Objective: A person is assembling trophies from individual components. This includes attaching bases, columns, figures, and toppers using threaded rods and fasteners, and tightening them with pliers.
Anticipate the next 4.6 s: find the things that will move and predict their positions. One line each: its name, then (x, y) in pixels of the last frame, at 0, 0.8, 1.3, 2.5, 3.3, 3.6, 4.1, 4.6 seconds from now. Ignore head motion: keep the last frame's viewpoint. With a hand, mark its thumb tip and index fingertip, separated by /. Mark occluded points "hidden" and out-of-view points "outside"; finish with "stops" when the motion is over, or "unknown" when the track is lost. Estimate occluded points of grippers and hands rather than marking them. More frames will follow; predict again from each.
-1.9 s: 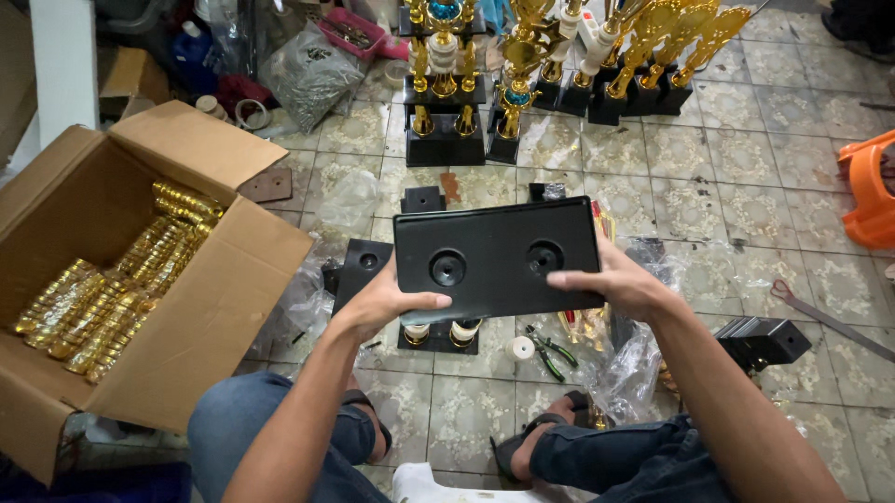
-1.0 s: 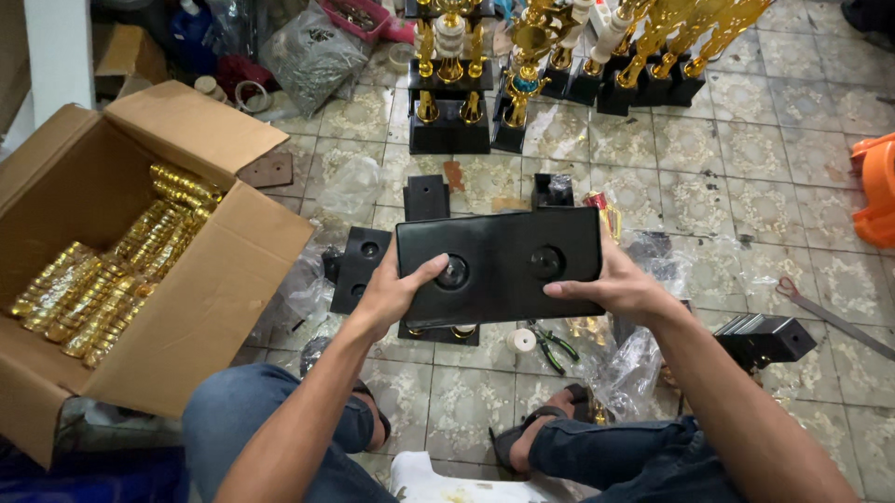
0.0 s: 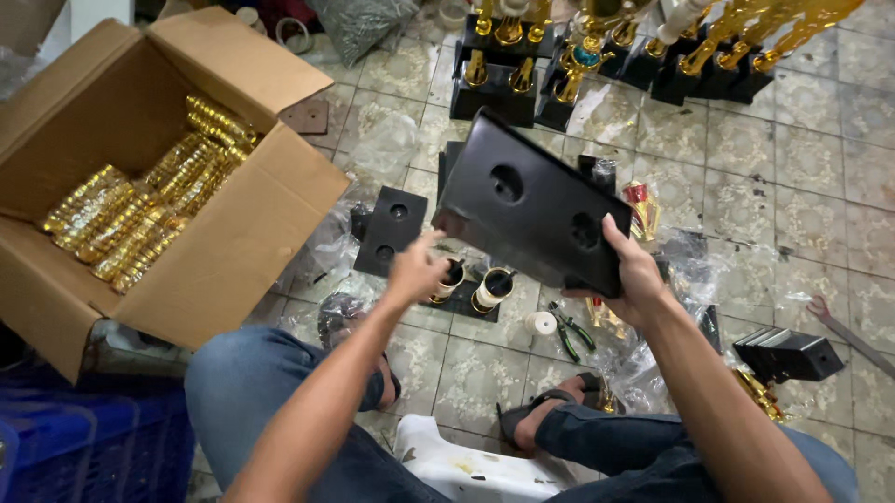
large black trophy base: (538, 207) (488, 240) (481, 243) (485, 266) (484, 269) (476, 261) stops
left hand: (451, 267)/(447, 241) (413, 243)/(444, 260) (389, 216)/(424, 238) (445, 263)/(428, 248) (485, 275)/(466, 227) (505, 328)/(496, 255) (471, 311)/(493, 263) (464, 307)/(497, 259)
right hand: (611, 223)/(583, 238) (539, 228)/(553, 209) (524, 224)/(542, 212) (559, 237)/(546, 255) (534, 260)/(529, 288) (534, 262)/(530, 277) (610, 321)/(610, 321) (651, 269)/(661, 266)

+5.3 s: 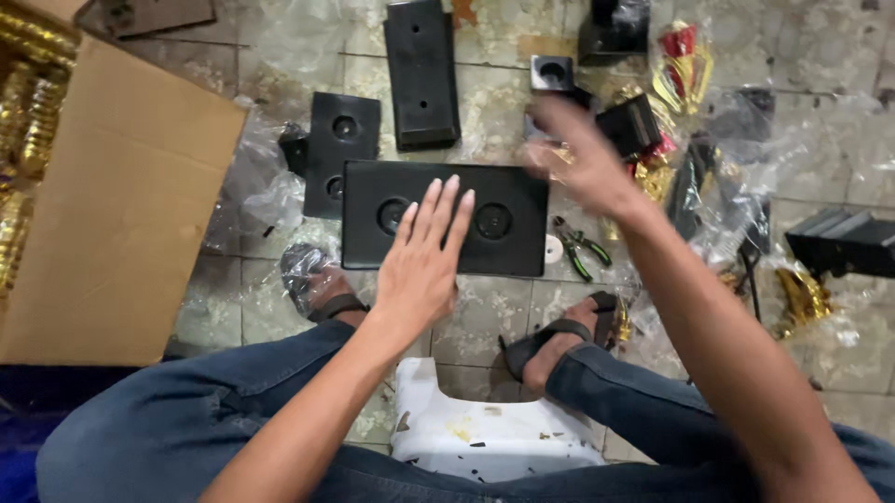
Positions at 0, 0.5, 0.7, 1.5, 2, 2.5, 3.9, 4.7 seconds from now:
large black trophy base: (445, 218) (446, 216) (445, 216) (453, 227) (456, 231) (459, 228) (434, 245) (435, 244)
long clear plastic bag: (716, 203) (725, 226) (714, 238) (714, 238) (708, 240) (733, 223) (741, 200) (741, 200)
small plastic bag of black nuts: hidden hidden hidden (519, 196) (519, 196) (519, 196) (520, 194) (539, 208)
left hand: (443, 278)/(472, 205) (459, 299)/(478, 205) (463, 299)/(475, 206) (474, 300)/(465, 212) (471, 311)/(472, 221) (487, 303)/(472, 217) (474, 320)/(462, 231) (476, 314)/(463, 229)
right hand: (534, 160)/(541, 110) (743, 282)/(738, 287) (785, 215)/(886, 174) (695, 384)/(686, 375) (636, 317)/(689, 315) (699, 317)/(717, 321) (530, 212)/(529, 201) (543, 230)/(553, 216)

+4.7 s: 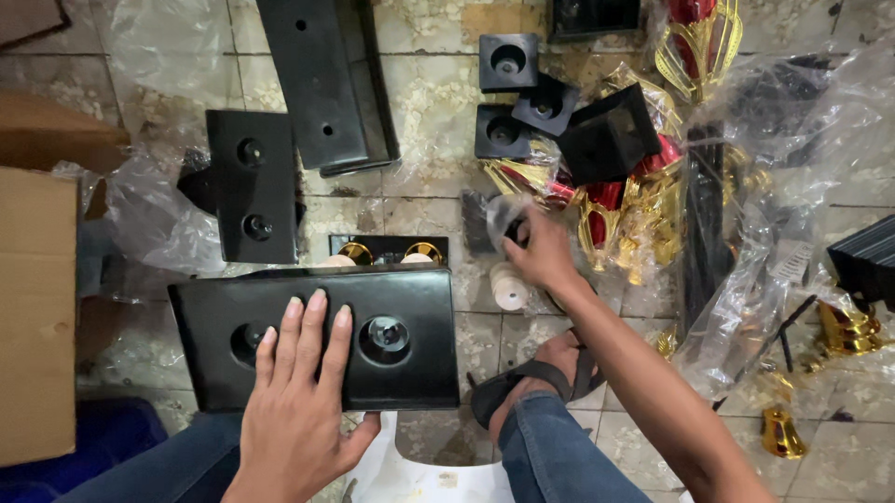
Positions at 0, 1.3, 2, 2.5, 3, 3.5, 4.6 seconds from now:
large black trophy base: (316, 340) (315, 340) (320, 336) (318, 333) (318, 323) (321, 327) (338, 307)
small plastic bag of black nuts: (498, 222) (513, 223) (486, 281) hidden hidden hidden hidden
small black nut: hidden (558, 220) (611, 303) (377, 456) (387, 325) (388, 318) (387, 327)
left hand: (382, 418)/(348, 321) (383, 422)/(346, 321) (382, 418)/(346, 330) (387, 417)/(345, 337) (390, 410)/(349, 324) (383, 413)/(345, 329) (380, 362)/(391, 339)
right hand: (503, 251)/(517, 231) (568, 215)/(552, 233) (633, 321)/(595, 293) (393, 494)/(385, 447) (404, 350)/(389, 331) (393, 343)/(411, 331) (394, 354)/(408, 335)

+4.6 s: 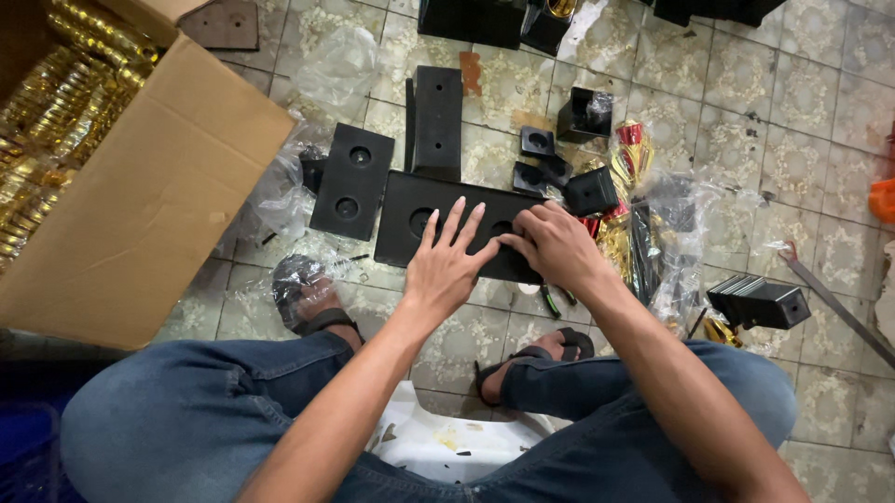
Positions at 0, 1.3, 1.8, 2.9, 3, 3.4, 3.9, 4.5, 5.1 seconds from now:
left hand: (475, 275)/(497, 248) (477, 276)/(499, 251) (478, 273)/(498, 251) (481, 271)/(499, 254) (481, 271)/(499, 254) (480, 263)/(495, 248) (471, 260)/(492, 227) stops
right hand: (506, 249)/(517, 238) (509, 249)/(506, 240) (510, 257)/(516, 241) (510, 259)/(517, 243) (511, 258)/(516, 245) (510, 259)/(517, 243) (502, 256)/(520, 249) (512, 258)/(508, 241) (503, 250)/(523, 259)

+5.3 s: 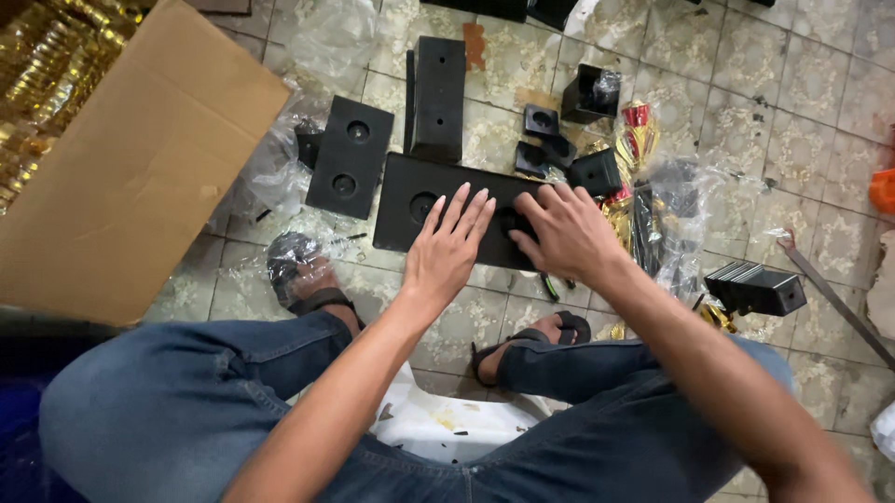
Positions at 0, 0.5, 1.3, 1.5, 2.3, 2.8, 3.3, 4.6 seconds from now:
left hand: (471, 243)/(495, 209) (473, 240)/(494, 208) (472, 245)/(495, 212) (473, 243)/(495, 210) (472, 244)/(495, 212) (470, 244)/(495, 213) (471, 265)/(463, 201) (444, 239)/(417, 161)
right hand: (513, 243)/(528, 221) (504, 232)/(524, 232) (509, 243)/(525, 232) (513, 246)/(520, 223) (511, 248)/(511, 229) (511, 254)/(508, 225) (512, 239)/(502, 226) (438, 205)/(429, 187)

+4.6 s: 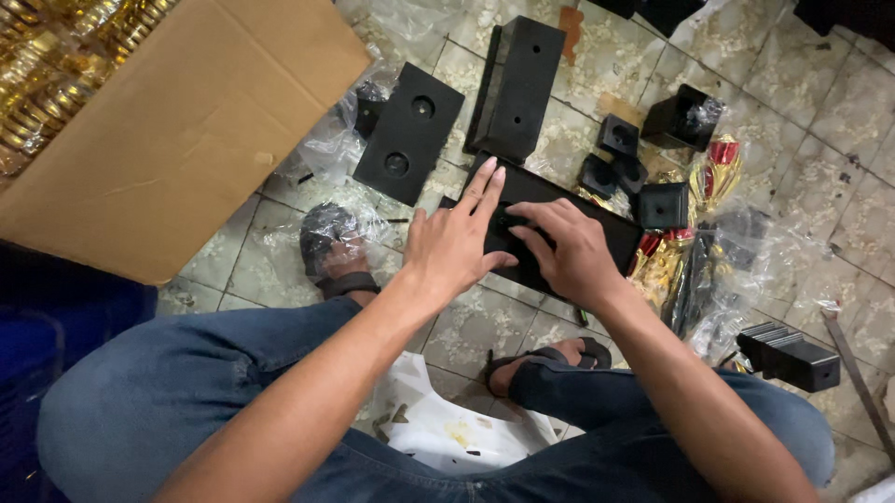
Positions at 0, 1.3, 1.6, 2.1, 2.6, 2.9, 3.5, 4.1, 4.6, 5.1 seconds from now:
right hand: (515, 236)/(511, 214) (499, 239)/(495, 218) (500, 233)/(499, 219) (505, 245)/(504, 222) (497, 243)/(504, 227) (495, 234)/(516, 235) (500, 241)/(511, 231) (502, 246)/(508, 228) (497, 239)/(508, 228) (494, 245)/(513, 237)

